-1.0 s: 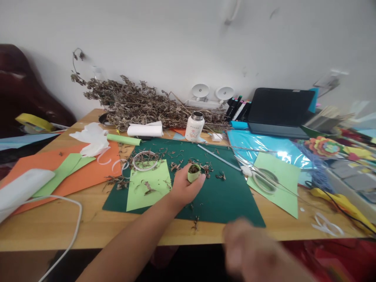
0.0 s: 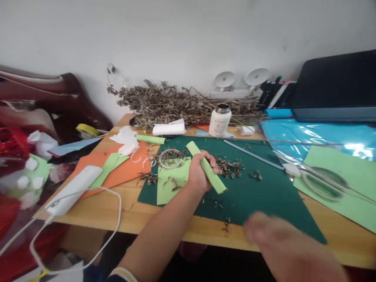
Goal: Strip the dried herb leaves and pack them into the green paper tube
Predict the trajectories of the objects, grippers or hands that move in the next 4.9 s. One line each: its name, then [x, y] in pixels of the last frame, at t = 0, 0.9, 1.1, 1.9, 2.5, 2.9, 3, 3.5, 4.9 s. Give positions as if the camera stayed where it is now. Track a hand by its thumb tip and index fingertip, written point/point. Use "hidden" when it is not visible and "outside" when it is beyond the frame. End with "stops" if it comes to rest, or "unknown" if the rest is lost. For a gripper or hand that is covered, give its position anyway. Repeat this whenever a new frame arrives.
green paper tube: [206, 167] [207, 167] [206, 167] [216, 175] [216, 176] [216, 174] [216, 175] [216, 175] [196, 160]
left hand: [203, 153]/[205, 158] [206, 153]/[207, 159] [206, 153]/[207, 159] [221, 162]/[221, 168] [222, 163]/[221, 171] [221, 161]/[220, 170] [221, 161]/[220, 170] [221, 162]/[220, 170] [202, 152]/[203, 158]
right hand: [232, 249]/[221, 235] [234, 192]/[228, 195] [240, 192]/[249, 207] [220, 207]/[213, 189] [220, 203]/[212, 189] [224, 209]/[213, 189] [223, 205]/[212, 188] [219, 206]/[212, 191] [218, 170]/[216, 159]

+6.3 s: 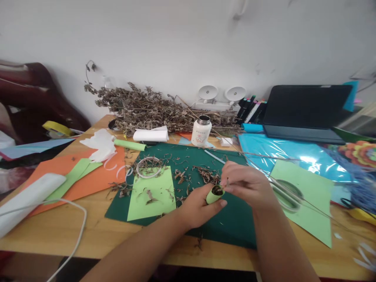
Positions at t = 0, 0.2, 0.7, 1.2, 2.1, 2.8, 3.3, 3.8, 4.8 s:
green paper tube: [214, 195] [215, 194] [215, 195] [216, 196] [219, 201] [217, 198] [218, 199] [221, 201] [220, 204]
long translucent glue stick: [219, 159] [219, 159] [219, 159] [219, 159] [219, 159] [219, 159] [219, 159] [219, 159] [322, 131]
pinch of dried herb leaves: [219, 190] [219, 189] [218, 191] [220, 192] [221, 197] hidden hidden hidden hidden
left hand: [224, 203]/[217, 202] [224, 203]/[217, 202] [225, 203]/[225, 198] [224, 204]/[219, 204] [225, 208]/[223, 205] [225, 205]/[219, 205] [225, 207]/[220, 206] [225, 208]/[219, 210] [228, 215]/[218, 214]
right hand: [224, 188]/[224, 188] [223, 187]/[223, 188] [222, 187]/[214, 187] [235, 189]/[233, 193] [221, 196]/[222, 196] [229, 215]/[218, 202] [232, 217]/[218, 202] [250, 205]/[230, 198] [299, 136]/[281, 143]

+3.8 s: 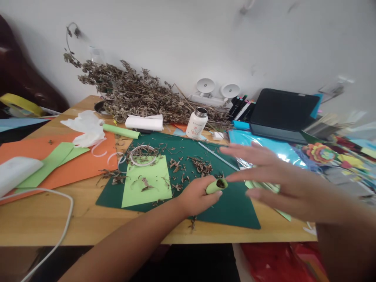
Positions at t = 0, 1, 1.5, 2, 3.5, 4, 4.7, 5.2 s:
long translucent glue stick: [219, 157] [317, 124] [319, 152] [328, 176] [316, 176] [328, 178] [305, 169] [308, 172]
right hand: [250, 185]/[232, 181] [296, 128]/[280, 133] [308, 147]/[277, 162] unknown

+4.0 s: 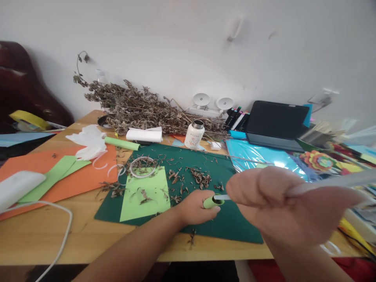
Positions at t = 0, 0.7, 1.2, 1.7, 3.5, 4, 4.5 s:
green paper tube: [212, 202] [213, 201] [214, 201] [213, 203] [180, 178] [184, 182] [189, 186]
long translucent glue stick: [294, 190] [278, 182] [280, 185] [279, 177] [248, 211] [231, 204] [231, 204]
left hand: [217, 210]/[215, 210] [217, 210]/[213, 210] [217, 209]/[216, 210] [218, 212]/[215, 212] [180, 165]/[182, 172] [188, 167]/[187, 174] [199, 175]/[195, 180]
right hand: [326, 192]/[272, 207] [316, 174]/[272, 199] [297, 175]/[264, 199] [289, 177]/[263, 204] [235, 210]/[231, 205] [193, 219]/[190, 190] [189, 217]/[184, 200]

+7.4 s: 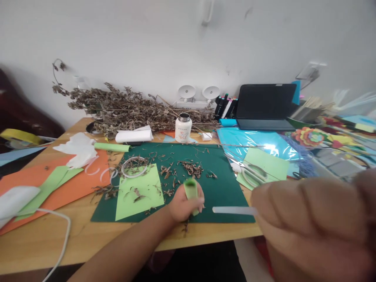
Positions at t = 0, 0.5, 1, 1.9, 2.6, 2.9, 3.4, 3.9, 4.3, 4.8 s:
green paper tube: [192, 194] [180, 182] [201, 205] [202, 197] [200, 198] [204, 197] [202, 198] [205, 199] stops
long translucent glue stick: [282, 211] [299, 200] [289, 191] [262, 166] [224, 167] [256, 178] [224, 175] [252, 183] [238, 180] [245, 197]
left hand: [203, 200]/[199, 198] [183, 170]/[182, 175] [209, 209]/[206, 210] [203, 205]/[202, 204] [203, 207]/[204, 205] [203, 207]/[203, 206] [205, 206]/[207, 205] [203, 208]/[203, 207] [210, 208]/[208, 207] [209, 207]/[208, 207]

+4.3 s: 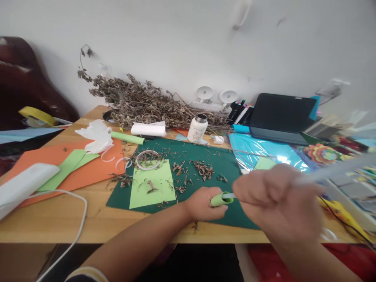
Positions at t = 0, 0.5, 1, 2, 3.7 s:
long translucent glue stick: [294, 183] [304, 199] [299, 190] [288, 174] [275, 177]
right hand: [314, 183]/[279, 205] [313, 202]/[282, 213] unknown

